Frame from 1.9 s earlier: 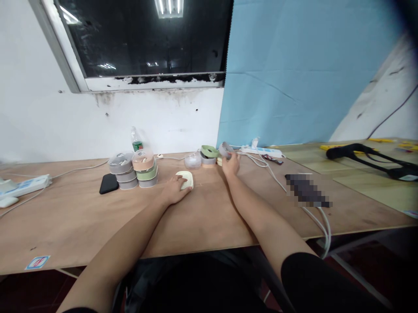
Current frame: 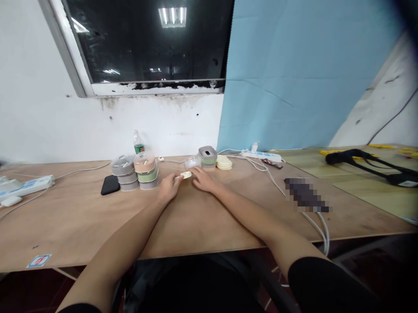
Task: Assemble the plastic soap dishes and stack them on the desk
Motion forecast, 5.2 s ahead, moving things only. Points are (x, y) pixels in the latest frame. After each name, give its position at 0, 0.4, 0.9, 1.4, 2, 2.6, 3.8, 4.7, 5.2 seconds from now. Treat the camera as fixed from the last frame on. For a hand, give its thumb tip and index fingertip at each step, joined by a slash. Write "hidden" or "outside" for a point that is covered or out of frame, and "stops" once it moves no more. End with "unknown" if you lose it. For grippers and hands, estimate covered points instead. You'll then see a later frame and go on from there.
cream soap dish tray: (185, 175) (221, 147) (226, 155) stops
peach soap dish body: (144, 164) (144, 164) (144, 164) (144, 164) (152, 162) (191, 182) (189, 188) (190, 187) (184, 173)
clear soap dish lid: (144, 159) (144, 159) (144, 159) (144, 159) (149, 158) (191, 178) (191, 164) (192, 162) (193, 160)
left hand: (182, 176)/(181, 179) (186, 179)/(184, 171) (191, 186)/(191, 181) (180, 176)/(178, 169) (158, 168)/(152, 159) (193, 189)/(189, 178) (186, 180)/(175, 169) (190, 186)/(185, 178) (181, 175)/(179, 174)
right hand: (195, 178)/(187, 171) (226, 157)/(226, 155) (233, 159)/(229, 161) (230, 162)/(231, 159) (224, 160)/(223, 159) (198, 173)/(195, 169) (200, 160)/(197, 168) (195, 163)/(197, 168) (195, 170)/(192, 169)

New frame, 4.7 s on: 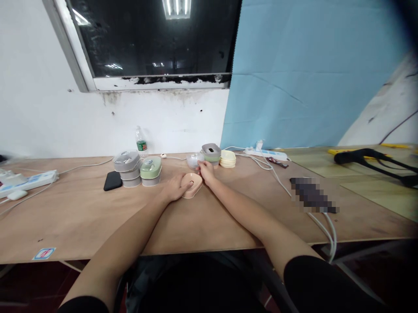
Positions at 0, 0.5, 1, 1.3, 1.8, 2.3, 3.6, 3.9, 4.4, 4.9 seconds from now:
peach soap dish body: (192, 184) (187, 171) (186, 169) (186, 167) (192, 174) (191, 170) (214, 141) (209, 147) stops
cream soap dish tray: hidden hidden (188, 172) (222, 147) (230, 156) (228, 153) hidden (233, 153) stops
left hand: (192, 184)/(187, 175) (183, 172)/(182, 172) unknown
right hand: (198, 161)/(200, 165) (197, 168)/(195, 166) (200, 166)/(201, 169) (227, 158)/(227, 159) (236, 159)/(234, 159) (227, 157)/(225, 154) (219, 150)/(213, 147) (217, 151)/(214, 146) (217, 154)/(217, 144) (217, 152)/(218, 147)

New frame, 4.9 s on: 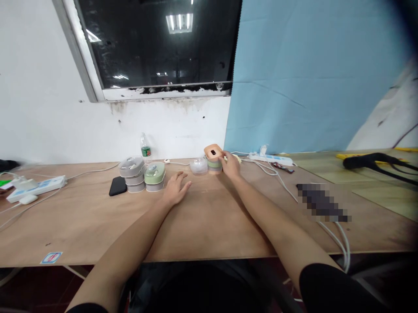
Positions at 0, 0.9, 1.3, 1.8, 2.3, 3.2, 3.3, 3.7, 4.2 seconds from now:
peach soap dish body: (214, 152) (214, 152) (213, 153) (216, 163) (221, 159) (219, 159) (216, 157) (212, 154) (212, 155)
green soap dish body: (155, 174) (155, 174) (155, 174) (163, 171) (171, 176) (172, 177) (172, 177) (172, 176) (176, 178)
clear soap dish lid: (154, 169) (154, 169) (154, 169) (161, 167) (170, 172) (170, 173) (170, 173) (171, 172) (175, 174)
left hand: (189, 182)/(187, 175) (190, 182)/(188, 175) (184, 178)/(180, 170) (168, 176)/(166, 168) (177, 181)/(174, 174) (177, 182)/(173, 174) stops
right hand: (220, 157)/(221, 152) (215, 158)/(223, 154) (216, 161)/(221, 155) (198, 176)/(196, 177) (215, 166)/(215, 166) (217, 171)/(236, 156) (216, 169)/(233, 155) (211, 167)/(225, 155) (207, 170)/(212, 159)

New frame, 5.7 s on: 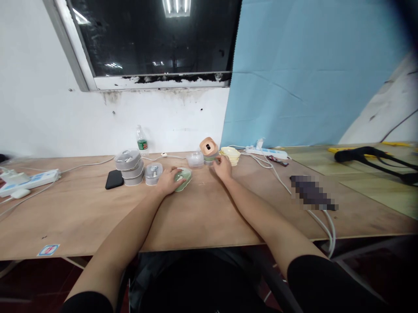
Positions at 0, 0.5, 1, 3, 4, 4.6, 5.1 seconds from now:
green soap dish body: (183, 179) (187, 186) (187, 186) hidden (190, 178) (194, 177) (197, 174)
clear soap dish lid: (183, 175) (186, 171) (194, 154) stops
cream soap dish tray: hidden hidden hidden (188, 170) (240, 170) (229, 155) (237, 169)
left hand: (185, 180)/(182, 171) (182, 173)/(180, 167) (184, 174)/(179, 163) unknown
right hand: (214, 161)/(215, 158) (193, 174)/(192, 169) (201, 156)/(205, 153) (200, 165)/(198, 163) (215, 170)/(216, 168) (223, 165)/(225, 168) (249, 162)/(248, 165)

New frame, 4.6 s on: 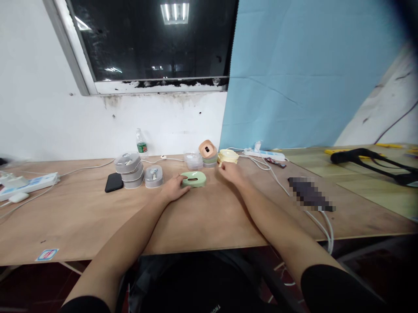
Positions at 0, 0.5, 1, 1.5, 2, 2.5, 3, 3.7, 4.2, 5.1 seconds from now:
green soap dish body: (193, 179) (196, 177) (204, 174) (210, 174) (205, 174) (211, 174) stops
cream soap dish tray: (228, 157) (234, 171) stops
gray soap dish body: (153, 178) (153, 178) (153, 178) (169, 173) (178, 176) (182, 180) (180, 178) (179, 178) (180, 175) (210, 164)
clear soap dish lid: (153, 172) (153, 172) (153, 172) (169, 169) (178, 172) (183, 176) (191, 147) (190, 157) stops
left hand: (189, 187)/(188, 178) (192, 191)/(191, 180) (185, 181)/(183, 173) (183, 179)/(180, 172) (183, 178)/(175, 167) (192, 184)/(180, 160) (186, 183)/(180, 170) (185, 184)/(177, 177) (184, 182)/(176, 173) (187, 182)/(180, 172)
right hand: (222, 167)/(224, 170) (247, 164)/(247, 167) (211, 173)/(211, 170) (220, 169)/(217, 166) (202, 173)/(199, 169) (190, 182)/(186, 179) (195, 154)/(197, 153) (193, 158)/(194, 156) (191, 168)/(188, 163) (220, 157)/(218, 161)

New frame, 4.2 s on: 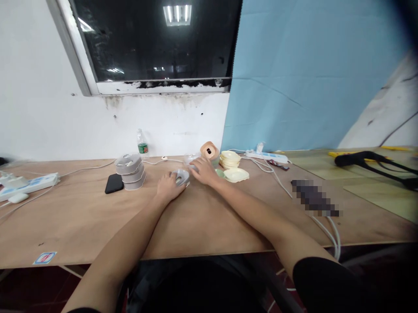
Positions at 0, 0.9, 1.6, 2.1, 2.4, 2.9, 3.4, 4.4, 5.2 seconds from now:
gray soap dish body: (182, 177) (212, 167) (246, 159) (230, 153) (223, 162) (214, 170) (219, 168) (213, 181) (214, 171)
right hand: (193, 170)/(190, 165) (223, 159)/(220, 163) (257, 159)/(253, 164) (239, 156)/(240, 162) (233, 160)/(234, 166) (224, 167)/(228, 169) (227, 163)/(228, 163) (217, 178)/(215, 174) (214, 177)/(213, 173)

